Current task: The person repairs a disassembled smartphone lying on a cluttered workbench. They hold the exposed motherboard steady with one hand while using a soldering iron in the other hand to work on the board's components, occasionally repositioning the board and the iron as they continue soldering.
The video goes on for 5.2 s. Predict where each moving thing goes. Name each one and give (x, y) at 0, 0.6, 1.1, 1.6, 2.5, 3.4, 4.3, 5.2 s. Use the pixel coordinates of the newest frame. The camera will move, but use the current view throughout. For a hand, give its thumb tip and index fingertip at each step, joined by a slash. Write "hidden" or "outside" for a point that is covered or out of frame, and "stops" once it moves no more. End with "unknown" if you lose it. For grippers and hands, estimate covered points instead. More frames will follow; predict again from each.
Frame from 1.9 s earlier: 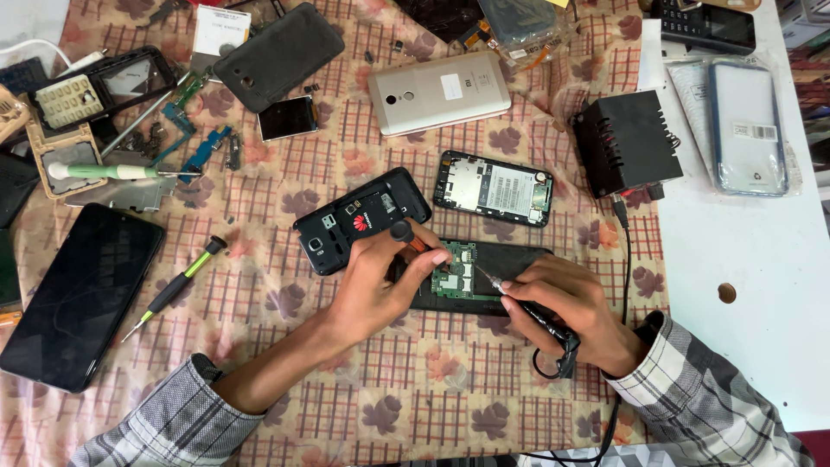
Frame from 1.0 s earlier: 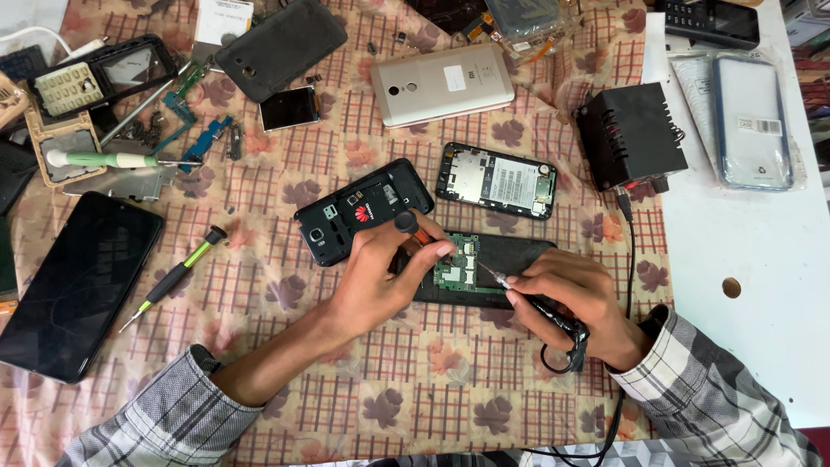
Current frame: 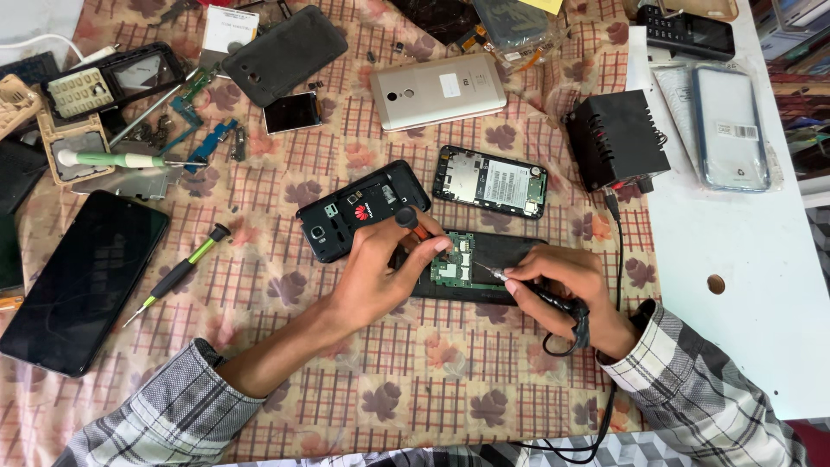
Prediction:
right hand: (511, 285)/(513, 277) (516, 284)/(520, 283) (518, 287)/(524, 287) (507, 295)/(514, 291) (511, 290)/(512, 284) (503, 304)/(496, 278) (506, 306)/(496, 283) (508, 299)/(502, 281)

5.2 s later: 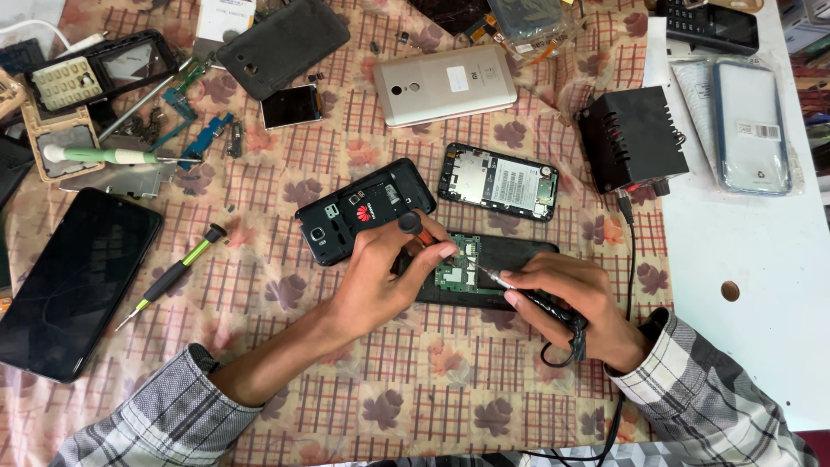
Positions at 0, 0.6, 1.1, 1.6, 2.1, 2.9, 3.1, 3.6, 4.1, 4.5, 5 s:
black corded soldering iron: (536, 300) (537, 305) (537, 307) (536, 304) (541, 301) (541, 298) (542, 299) (541, 303) (547, 307) (553, 294) (556, 288)
right hand: (512, 299)/(506, 281) (509, 304)/(503, 286) (509, 304)/(505, 289) (510, 301)/(510, 288) (514, 296)/(517, 284) (513, 293)/(522, 284) (515, 294)/(522, 287) (513, 303)/(519, 289) (521, 295)/(527, 292) (524, 286)/(527, 285) (529, 281)/(532, 285)

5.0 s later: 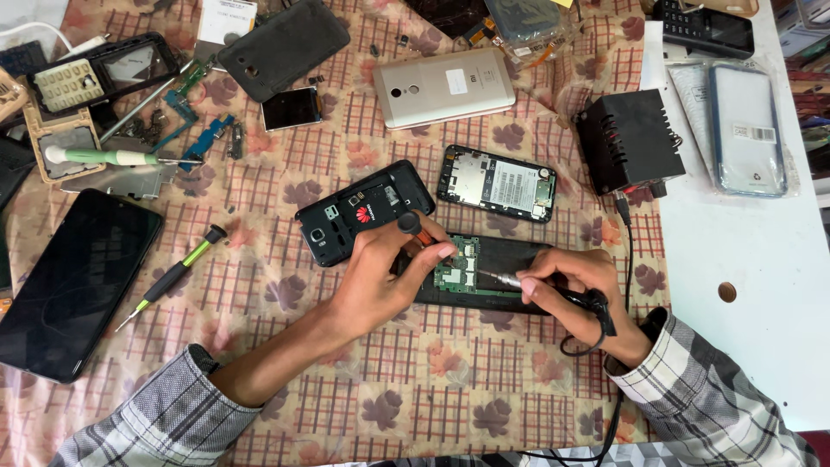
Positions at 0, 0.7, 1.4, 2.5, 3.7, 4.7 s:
right hand: (528, 282)/(530, 287) (537, 285)/(536, 276) (532, 279)/(536, 287) (526, 294)/(524, 295) (527, 297)/(527, 296) (521, 306)/(521, 298)

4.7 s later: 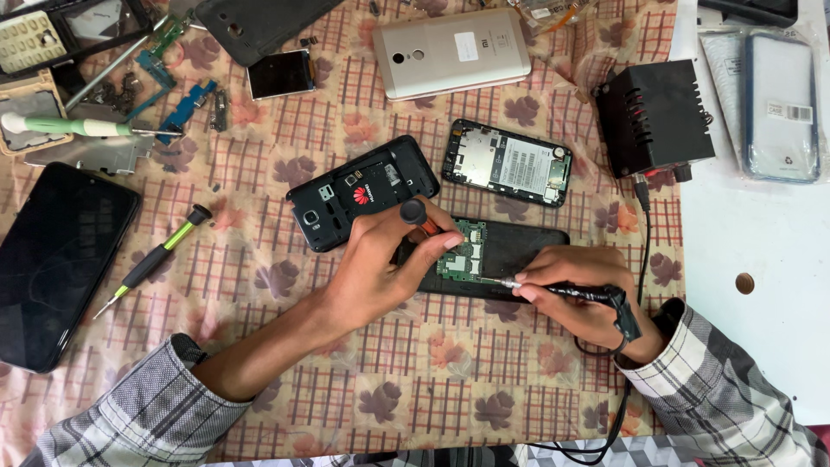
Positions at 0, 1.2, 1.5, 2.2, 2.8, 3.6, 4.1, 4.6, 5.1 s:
black corded soldering iron: (560, 289) (553, 303) (561, 297) (564, 295) (590, 295) (577, 294) (573, 293) (561, 294) (556, 294)
right hand: (524, 291)/(525, 282) (516, 297)/(524, 294) (526, 288)/(535, 290) (529, 286)/(535, 291) (555, 284)/(577, 293) (543, 285)/(562, 294) (536, 283)/(549, 292) (525, 286)/(532, 289) (526, 287)/(527, 286)

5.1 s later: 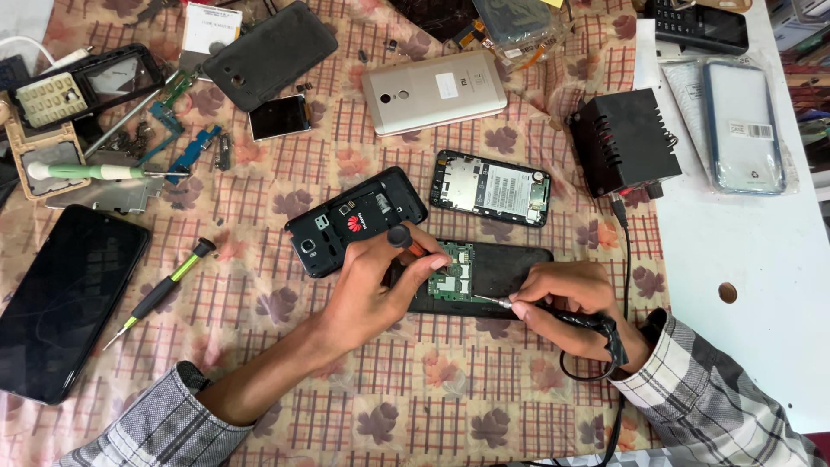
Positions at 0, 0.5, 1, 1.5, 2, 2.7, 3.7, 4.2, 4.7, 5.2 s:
right hand: (521, 306)/(522, 305) (518, 302)/(521, 302) (518, 299)/(520, 302) (518, 300)/(521, 303) (515, 302)/(515, 302) (515, 301)/(518, 301) (516, 301)/(514, 294) (513, 296)/(513, 293) (511, 300)/(510, 293) (510, 304)/(509, 298)

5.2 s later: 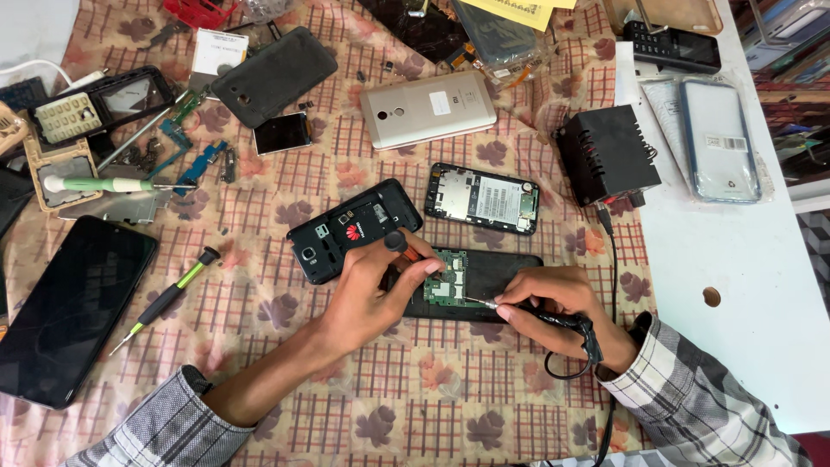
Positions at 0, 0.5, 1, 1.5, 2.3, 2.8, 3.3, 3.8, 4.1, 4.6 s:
black corded soldering iron: (534, 313) (537, 311) (537, 312) hidden hidden (645, 263) (605, 289) (611, 283) stops
right hand: (505, 312)/(504, 307) (506, 308)/(505, 304) (507, 308)/(505, 304) (700, 361)/(698, 325) outside/(784, 394) (686, 282)/(635, 254) (578, 294)/(583, 295) (578, 281)/(597, 302) (576, 279)/(594, 300) (576, 276)/(594, 295)

